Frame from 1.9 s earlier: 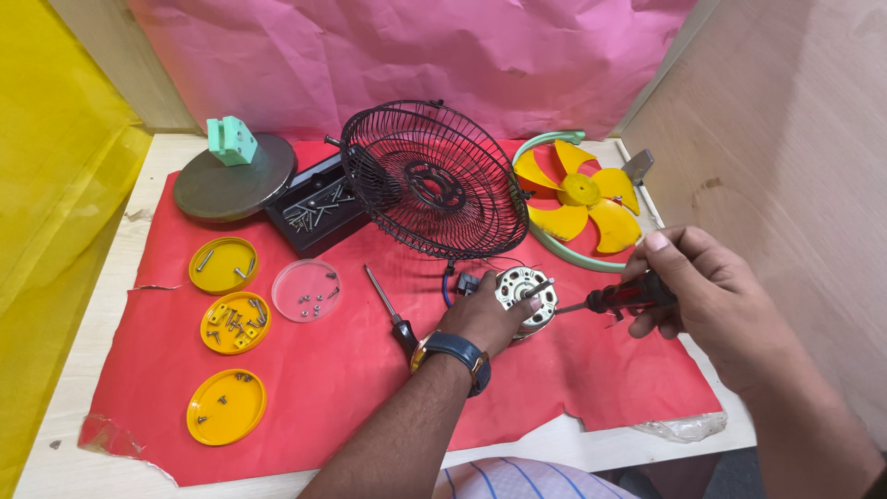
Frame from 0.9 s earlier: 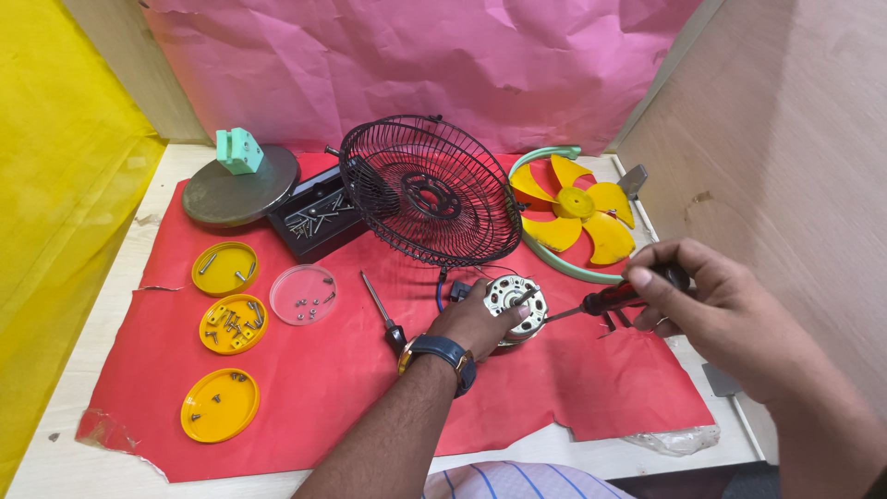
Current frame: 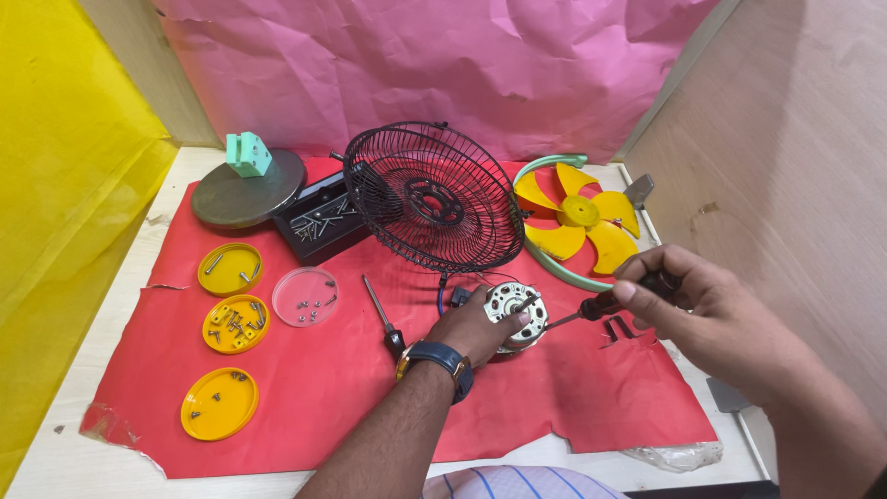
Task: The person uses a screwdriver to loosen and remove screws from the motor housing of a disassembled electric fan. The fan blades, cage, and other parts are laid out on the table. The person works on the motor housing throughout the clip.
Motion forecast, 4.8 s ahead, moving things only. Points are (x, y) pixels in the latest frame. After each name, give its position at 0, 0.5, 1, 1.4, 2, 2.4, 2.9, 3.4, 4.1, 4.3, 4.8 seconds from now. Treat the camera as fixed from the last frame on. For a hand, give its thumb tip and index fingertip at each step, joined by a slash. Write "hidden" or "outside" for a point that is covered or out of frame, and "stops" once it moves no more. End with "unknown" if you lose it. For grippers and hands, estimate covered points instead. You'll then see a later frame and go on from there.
red and black handled screwdriver: (607, 304) (614, 300) (611, 297) (618, 299) (647, 276) (671, 329) (574, 326) (570, 324) (568, 328) (564, 336) (563, 333)
right hand: (632, 294)/(626, 295) (641, 280)/(652, 285) (648, 276)/(630, 271) (641, 275)/(662, 274) (711, 237)/(719, 212) (626, 253)/(637, 237) (556, 341)/(560, 323) (552, 334)/(549, 301) (555, 337)/(560, 326) (553, 346)/(556, 335) (551, 344)/(553, 330)

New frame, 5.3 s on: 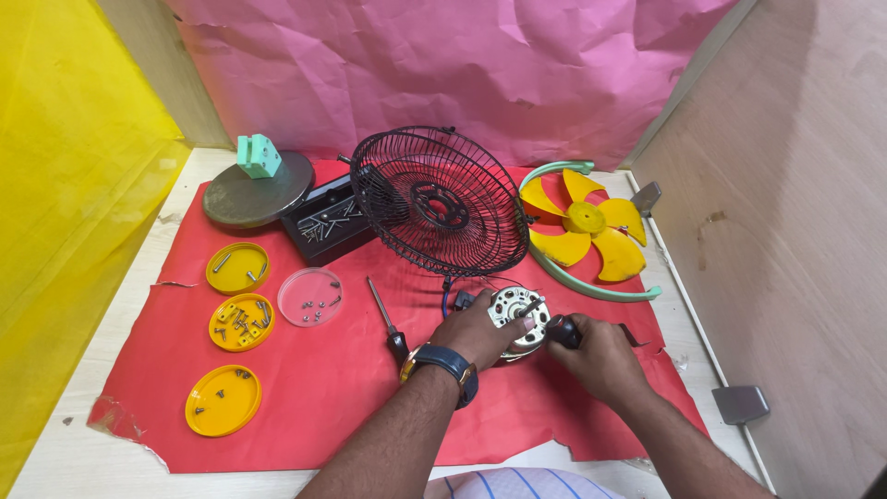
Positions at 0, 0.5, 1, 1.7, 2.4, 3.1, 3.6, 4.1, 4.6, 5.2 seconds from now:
red and black handled screwdriver: (564, 333) (563, 327) (566, 325) (622, 332) (622, 310) (620, 321) (614, 320) (607, 321) (605, 315) (601, 314)
left hand: (534, 326)/(493, 297) (534, 325)/(494, 302) (536, 323)/(492, 305) (537, 326)/(492, 304) (533, 321)/(484, 322) stops
right hand: (552, 347)/(563, 335) (550, 340)/(564, 331) (550, 340)/(563, 331) (584, 305)/(594, 310) (644, 283)/(639, 284) (636, 287)/(641, 290) (629, 290)/(631, 291) (617, 299)/(645, 285) (627, 304)/(642, 276) (622, 298)/(627, 279)

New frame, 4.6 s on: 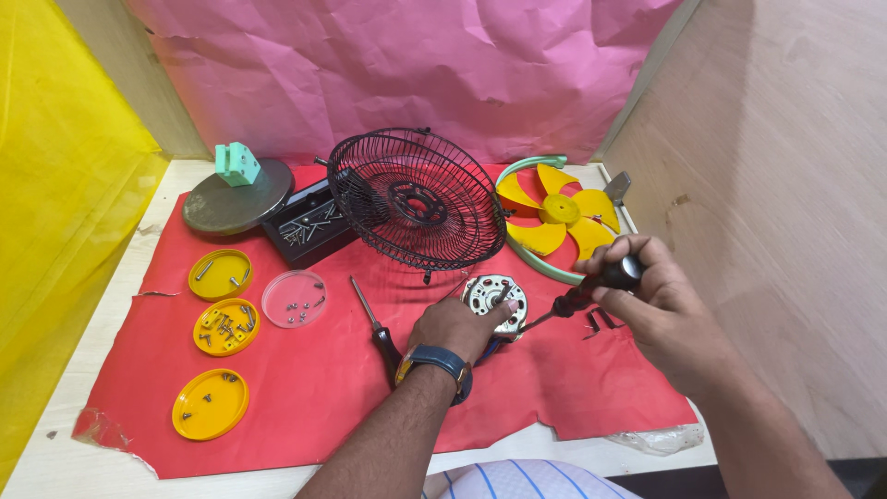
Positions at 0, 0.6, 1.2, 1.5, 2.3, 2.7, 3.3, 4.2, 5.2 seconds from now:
right hand: (596, 285)/(609, 258) (590, 280)/(595, 262) (605, 292)/(635, 284) (601, 262)/(599, 288) (598, 298)/(601, 282) (614, 258)/(639, 275) (612, 249)/(593, 269) (624, 245)/(611, 279) (583, 254)/(572, 264)

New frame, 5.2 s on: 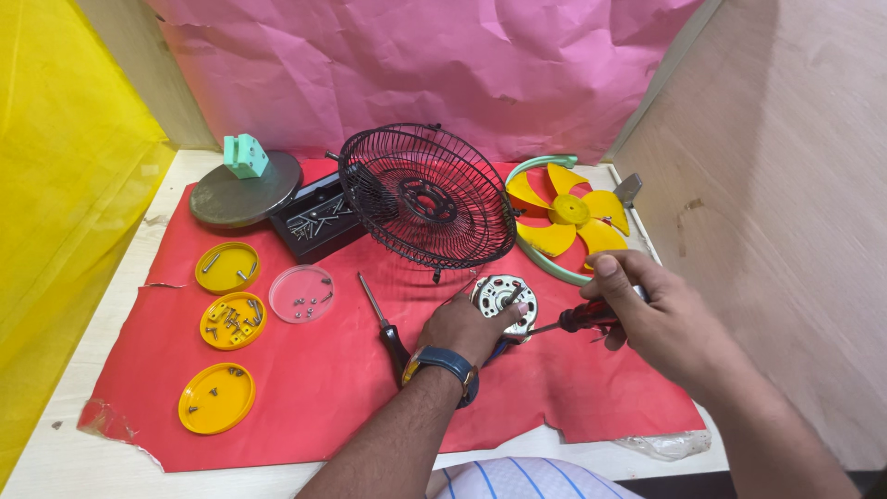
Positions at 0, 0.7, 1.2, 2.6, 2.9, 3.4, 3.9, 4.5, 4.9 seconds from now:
left hand: (524, 311)/(477, 314) (526, 311)/(479, 311) (528, 315)/(466, 297) (528, 313)/(481, 275) (528, 313)/(481, 274) (527, 310)/(482, 260) (524, 311)/(488, 264) (523, 316)/(485, 266) (525, 325)/(481, 269)
right hand: (598, 256)/(585, 265) (613, 288)/(604, 279) (605, 268)/(628, 287) (628, 320)/(630, 315) (631, 263)/(618, 258) (613, 274)/(624, 278) (625, 276)/(615, 273) (621, 288)/(638, 286) (609, 279)/(613, 286)

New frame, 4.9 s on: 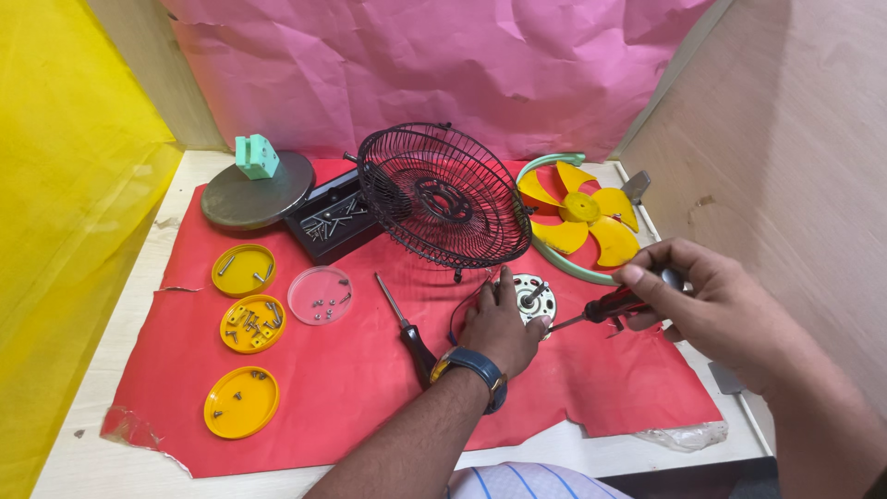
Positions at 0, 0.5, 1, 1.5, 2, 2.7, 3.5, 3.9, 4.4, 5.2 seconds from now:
red and black handled screwdriver: (611, 305) (613, 301) (611, 290) (607, 276) (613, 289) (610, 281) (621, 286) (608, 300) (623, 287) (619, 289)
left hand: (546, 324)/(500, 269) (546, 330)/(502, 289) (537, 331)/(494, 298) (534, 339)/(494, 283) (536, 343)/(503, 279) (533, 329)/(496, 277) (551, 330)/(495, 274) (551, 330)/(497, 277) (548, 330)/(494, 275) (546, 329)/(487, 279)
right hand: (636, 278)/(638, 285) (634, 260)/(665, 281) (646, 298)/(645, 291) (635, 254)/(646, 245) (629, 242)/(622, 272) (631, 275)/(636, 264) (634, 278)/(642, 260) (650, 247)/(624, 276) (652, 272)/(636, 256) (647, 284)/(646, 264)

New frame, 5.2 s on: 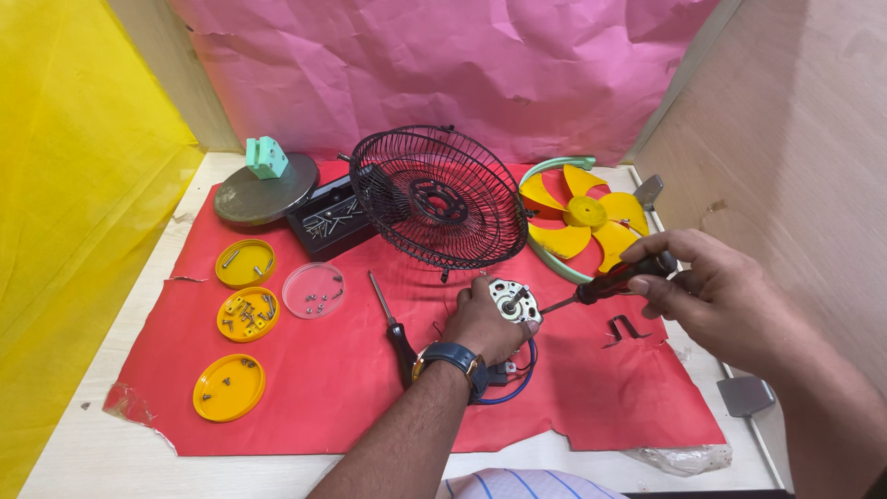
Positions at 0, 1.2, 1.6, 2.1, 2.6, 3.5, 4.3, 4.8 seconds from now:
red and black handled screwdriver: (603, 287) (601, 281) (593, 289) (590, 283) (623, 276) (605, 296) (602, 290) (615, 292)
left hand: (534, 328)/(479, 276) (536, 324)/(478, 272) (534, 323)/(480, 275) (531, 326)/(479, 276) (518, 311)/(469, 278) (519, 308)/(462, 285) stops
right hand: (630, 282)/(632, 262) (637, 277)/(626, 252) (627, 233)/(626, 256) (609, 261)/(621, 261) (690, 250)/(684, 236) (634, 273)/(658, 272) (631, 263)/(656, 260) (654, 257)/(674, 272)

